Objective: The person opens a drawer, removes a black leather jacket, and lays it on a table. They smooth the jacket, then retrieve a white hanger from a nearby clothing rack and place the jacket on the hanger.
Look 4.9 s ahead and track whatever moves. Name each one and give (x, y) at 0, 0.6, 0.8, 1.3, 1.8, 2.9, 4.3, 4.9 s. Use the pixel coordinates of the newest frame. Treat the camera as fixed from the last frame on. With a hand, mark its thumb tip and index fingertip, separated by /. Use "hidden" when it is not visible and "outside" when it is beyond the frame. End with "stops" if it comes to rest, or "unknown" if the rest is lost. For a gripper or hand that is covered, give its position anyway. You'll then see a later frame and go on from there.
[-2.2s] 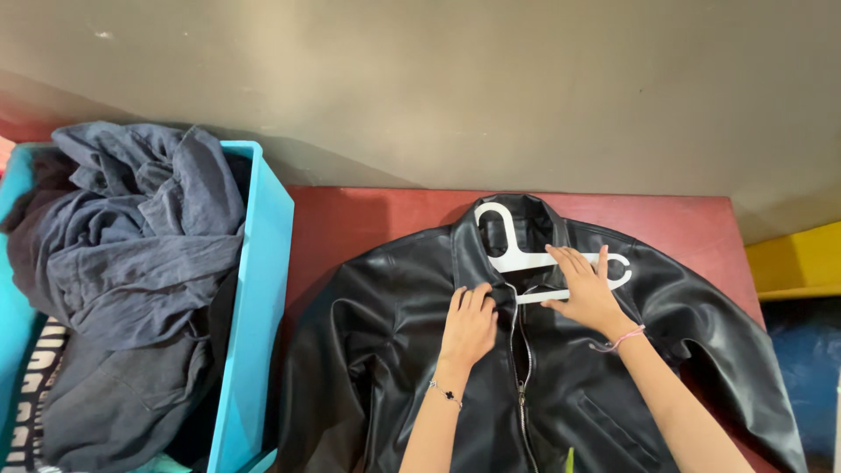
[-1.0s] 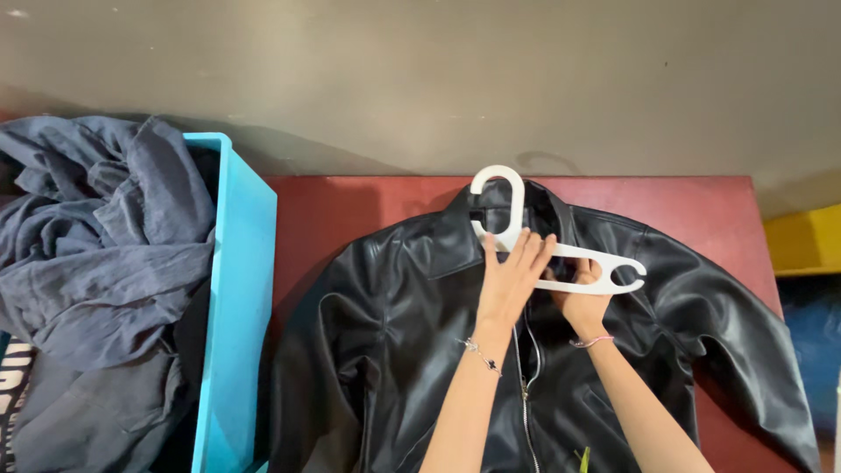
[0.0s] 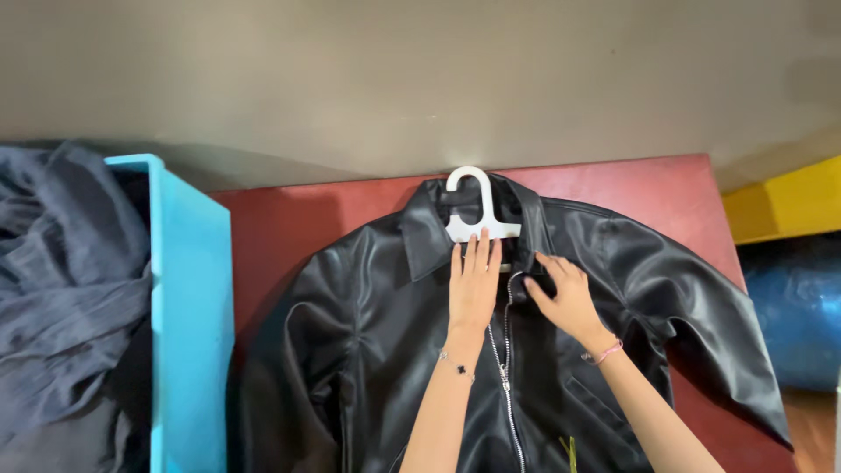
left hand: (494, 270)/(493, 237) (492, 362)/(472, 329) (509, 387)/(478, 349) (519, 428)/(480, 376) (516, 442)/(482, 400) (513, 440)/(482, 349) (486, 338)/(468, 275) (489, 333)/(472, 274)
right hand: (528, 282)/(538, 254) (505, 354)/(514, 318) (506, 359)/(515, 322) (539, 378)/(544, 344) (504, 415)/(505, 382) (502, 366)/(506, 360) (498, 316)/(497, 274) (500, 306)/(487, 258)

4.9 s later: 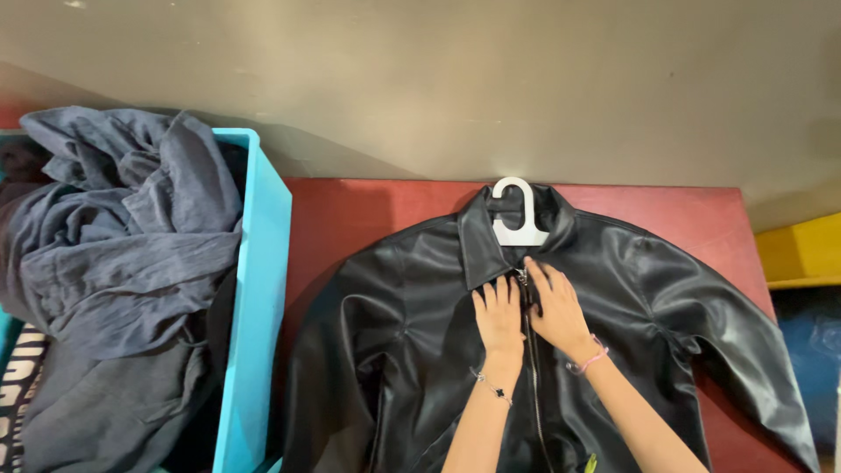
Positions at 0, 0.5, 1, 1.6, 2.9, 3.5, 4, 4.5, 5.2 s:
left hand: (521, 335)/(511, 275) (522, 337)/(515, 264) (512, 303)/(518, 248) (522, 334)/(511, 272) (532, 333)/(505, 280) stops
right hand: (537, 307)/(530, 259) (551, 292)/(543, 259) (523, 286)/(525, 270) (525, 281)/(530, 272) (532, 300)/(533, 285) (519, 298)/(524, 280) (529, 299)/(528, 281) stops

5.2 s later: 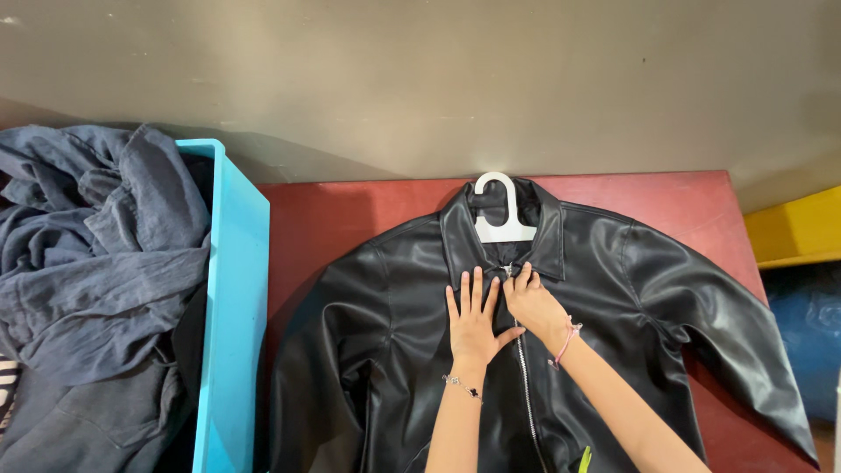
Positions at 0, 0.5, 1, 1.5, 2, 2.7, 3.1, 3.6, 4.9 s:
black leather jacket: (523, 364) (524, 363) (524, 363) (524, 361) (517, 381) stops
left hand: (525, 330)/(493, 276) (525, 330)/(494, 276) (525, 334)/(513, 283) (525, 335)/(519, 286) (507, 340)/(509, 308) (525, 417)/(508, 381) outside/(516, 441) outside/(510, 470) outside
right hand: (519, 290)/(517, 273) (520, 281)/(525, 277) (523, 266)/(525, 265) (520, 254)/(521, 254) (524, 345)/(524, 315) (534, 425)/(542, 391) outside/(551, 438) outside outside/(532, 464)

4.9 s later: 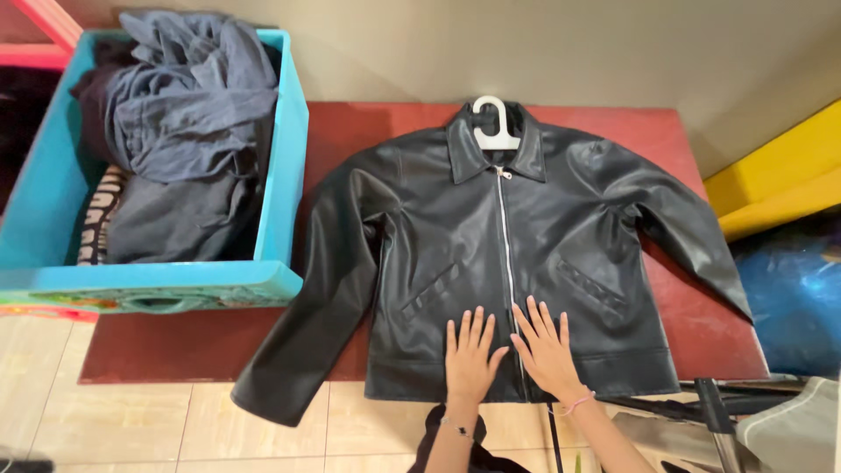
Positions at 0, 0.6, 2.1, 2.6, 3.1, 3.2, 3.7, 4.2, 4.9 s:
left hand: (505, 347)/(490, 316) (428, 316)/(415, 288) (432, 305)/(415, 289) (455, 297)/(447, 289) (441, 281)/(432, 285) (441, 283)/(428, 286) (441, 285)/(431, 291) (427, 295)/(419, 281) (414, 303)/(408, 283)
right hand: (515, 339)/(519, 307) (566, 317)/(572, 290) (563, 310)/(571, 282) (581, 285)/(595, 262) (585, 274)/(594, 293) (582, 274)/(593, 294) (588, 276)/(603, 283) (455, 299)/(443, 276) (467, 300)/(465, 267)

